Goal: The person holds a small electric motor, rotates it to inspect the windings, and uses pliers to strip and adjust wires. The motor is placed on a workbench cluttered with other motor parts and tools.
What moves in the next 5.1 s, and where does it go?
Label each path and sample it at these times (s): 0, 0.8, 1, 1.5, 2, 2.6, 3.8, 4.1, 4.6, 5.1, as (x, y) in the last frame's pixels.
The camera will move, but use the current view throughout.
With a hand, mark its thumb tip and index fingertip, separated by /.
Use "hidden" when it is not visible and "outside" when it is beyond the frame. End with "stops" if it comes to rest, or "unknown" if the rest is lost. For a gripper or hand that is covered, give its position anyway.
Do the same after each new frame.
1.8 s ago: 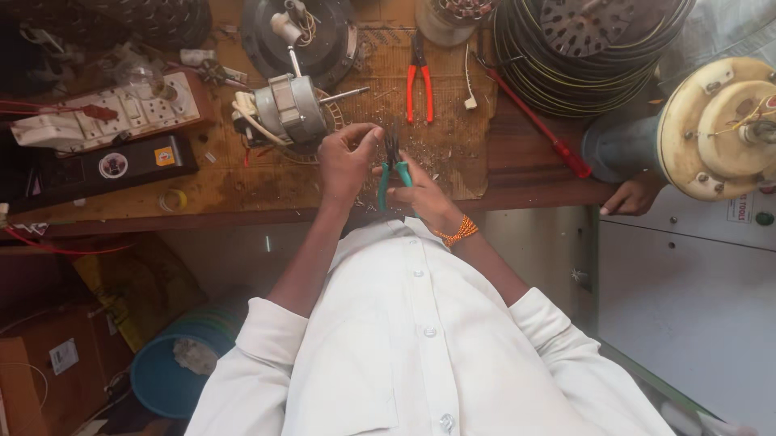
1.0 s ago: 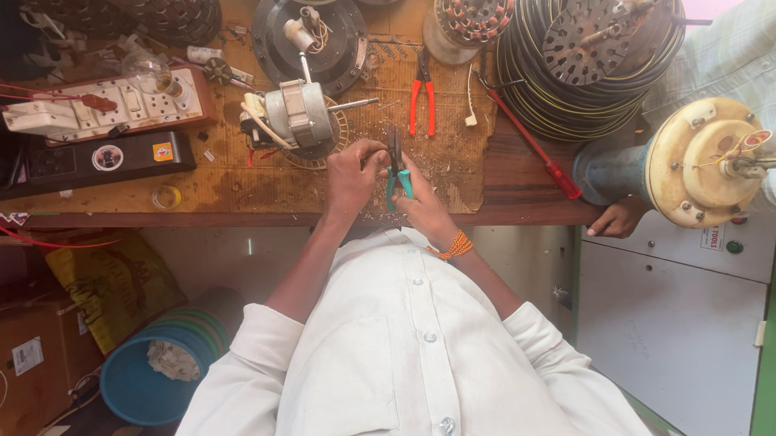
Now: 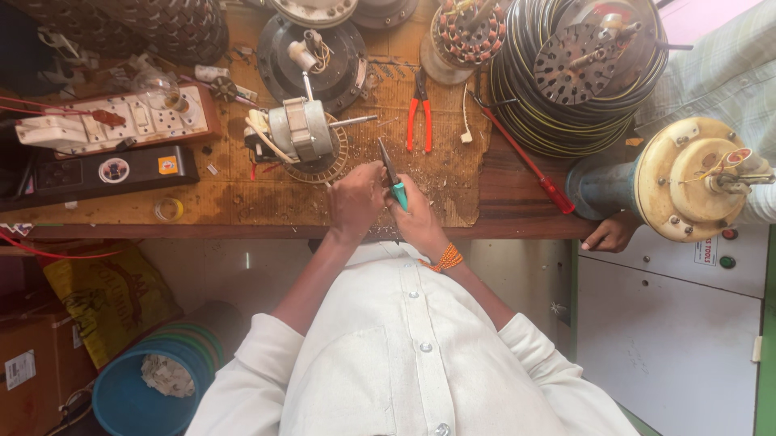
teal-handled needle-nose pliers: (394, 180) (446, 177) (440, 173) (421, 172) (431, 175) (434, 175) (408, 187) (411, 184) (414, 191) (407, 190)
white cable with thin coloured wires: (384, 179) (346, 182) (345, 181) (349, 156) (381, 186) (343, 179) (335, 182) stops
left hand: (380, 174)/(380, 165) (399, 149)/(409, 160) (384, 145)/(392, 156) (333, 135)/(342, 141) (327, 140)/(365, 151) (408, 197)/(413, 188) (399, 180)/(406, 180) (399, 173)/(397, 169) (400, 179)/(400, 171) (394, 175)/(392, 172)
right hand: (390, 201)/(387, 184) (430, 192)/(438, 165) (427, 187)/(431, 164) (413, 172)/(410, 166) (414, 190)/(417, 175) (422, 187)/(422, 178) (408, 205)/(409, 166) (390, 209)/(406, 169) (410, 217)/(411, 173) (405, 213)/(407, 170)

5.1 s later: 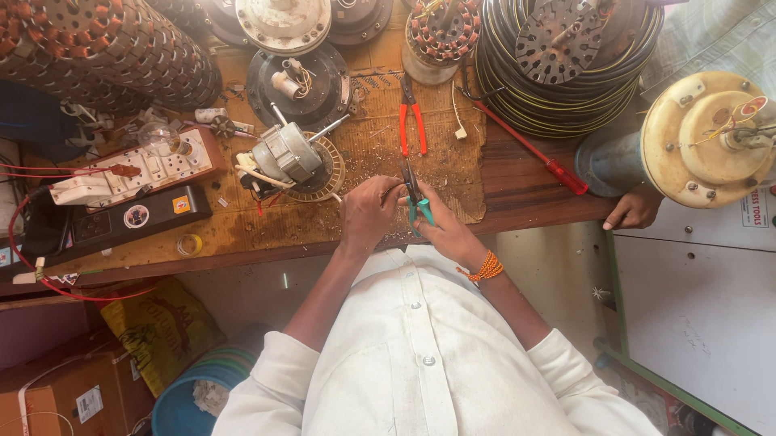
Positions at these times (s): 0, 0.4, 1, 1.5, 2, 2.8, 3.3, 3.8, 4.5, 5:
teal-handled needle-nose pliers: (415, 200) (415, 196) (422, 192) (469, 205) (445, 183) (421, 197) (433, 198) (441, 195) (437, 200) (454, 201)
white cable with thin coloured wires: (338, 199) (338, 201) (347, 201) (362, 188) (344, 201) (384, 204) (336, 210) (360, 215) (350, 223) (339, 233)
left hand: (400, 188)/(397, 185) (402, 189)/(397, 189) (414, 184)/(411, 178) (409, 160)/(412, 159) (382, 158)/(392, 166) (344, 154)/(359, 157) (391, 181)/(389, 161) (420, 226)/(422, 222) (420, 232)/(425, 222) (402, 199)/(407, 206)
right hand: (415, 223)/(412, 180) (402, 218)/(408, 184) (419, 218)/(415, 192) (456, 227)/(465, 199) (433, 187)/(431, 173) (405, 211)/(409, 202) (422, 210)/(427, 202) (425, 213)/(426, 194) (419, 207)/(423, 188) (432, 201)/(434, 180)

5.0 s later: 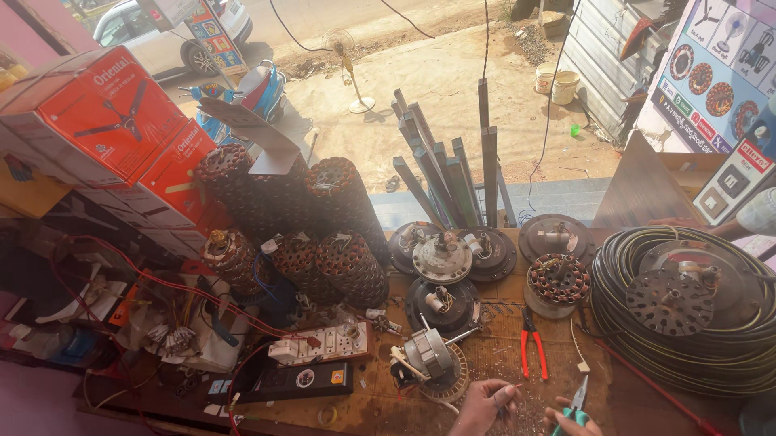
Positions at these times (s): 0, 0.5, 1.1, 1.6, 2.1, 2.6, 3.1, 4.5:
teal-handled needle-nose pliers: (575, 409) (554, 399) (538, 389) (538, 387) (542, 386) (571, 403) (602, 394) (611, 402)
white cable with thin coloured wires: (453, 408) (465, 381) (464, 376) (464, 375) (470, 378) (470, 378) (491, 351) (517, 356)
left hand: (515, 388)/(521, 397) (525, 369)/(530, 368) (526, 373)/(524, 372) (530, 378)/(526, 373) (536, 376)/(532, 365) (512, 350)/(518, 349) (459, 364)/(475, 353) (512, 359)/(516, 364)
right hand: (549, 403)/(552, 382) (545, 418)/(542, 385) (530, 412)/(525, 379) (527, 400)/(531, 386) (528, 402)/(542, 367) (557, 413)/(569, 385) (600, 390)/(600, 372) outside/(611, 432)

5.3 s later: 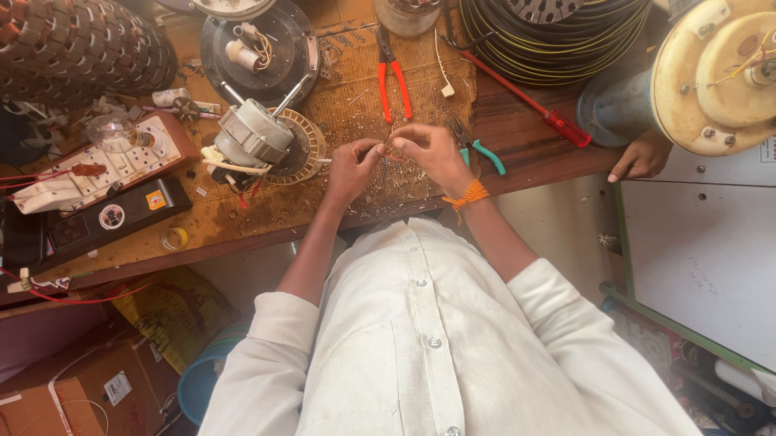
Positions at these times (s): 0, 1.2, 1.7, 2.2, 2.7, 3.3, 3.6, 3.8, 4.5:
white cable with thin coloured wires: (383, 147) (356, 179) (355, 180) (340, 188) stops
left hand: (382, 146)/(384, 143) (328, 162)/(346, 148) (336, 197)/(339, 189) (350, 206)/(349, 192) (359, 203)/(367, 205) (343, 206)/(339, 202) (348, 203)/(344, 201) (348, 204)/(346, 202) (342, 206)/(340, 208)
right hand: (398, 140)/(395, 136) (412, 172)/(413, 169) (421, 178)/(421, 175) (411, 185)/(413, 188) (409, 185)/(412, 186) (423, 179)/(421, 188) (421, 180)/(423, 189) (418, 180)/(422, 186) (424, 177)/(424, 182)

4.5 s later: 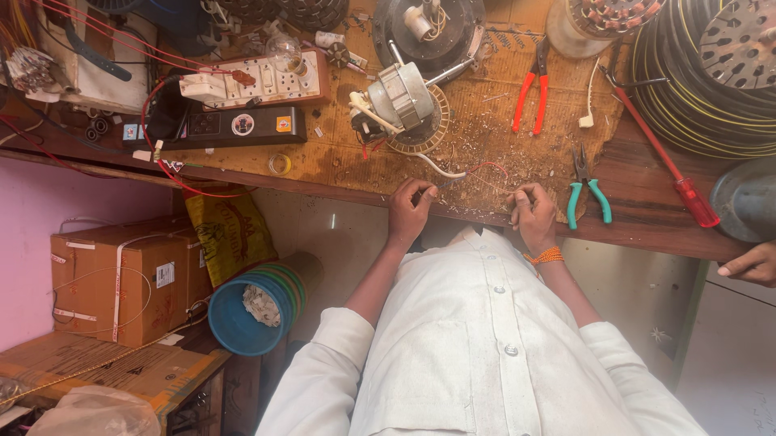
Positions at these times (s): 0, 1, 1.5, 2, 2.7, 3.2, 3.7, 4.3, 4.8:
left hand: (435, 189)/(431, 190) (384, 174)/(391, 177) (366, 148)/(351, 133) (379, 141)/(370, 116) (384, 164)/(379, 157) (370, 137)/(364, 133) (365, 136)/(366, 136) (362, 135)/(361, 134) (363, 139)/(366, 139)
right hand: (519, 193)/(516, 198) (516, 191)/(514, 195) (520, 191)/(521, 190) (519, 193)/(518, 190) (520, 190)/(520, 187) stops

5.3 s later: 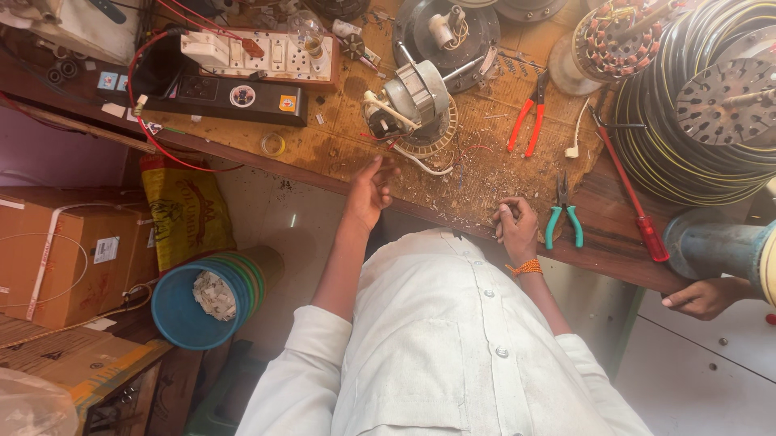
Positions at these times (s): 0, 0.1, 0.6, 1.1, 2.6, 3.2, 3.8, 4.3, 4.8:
left hand: (378, 156)/(389, 162) (381, 149)/(396, 157) (389, 157)/(397, 164) (387, 145)/(402, 147) (374, 156)/(366, 147) (370, 127)/(369, 129) (394, 153)/(387, 151) (391, 154)/(396, 156) (390, 154)/(399, 157)

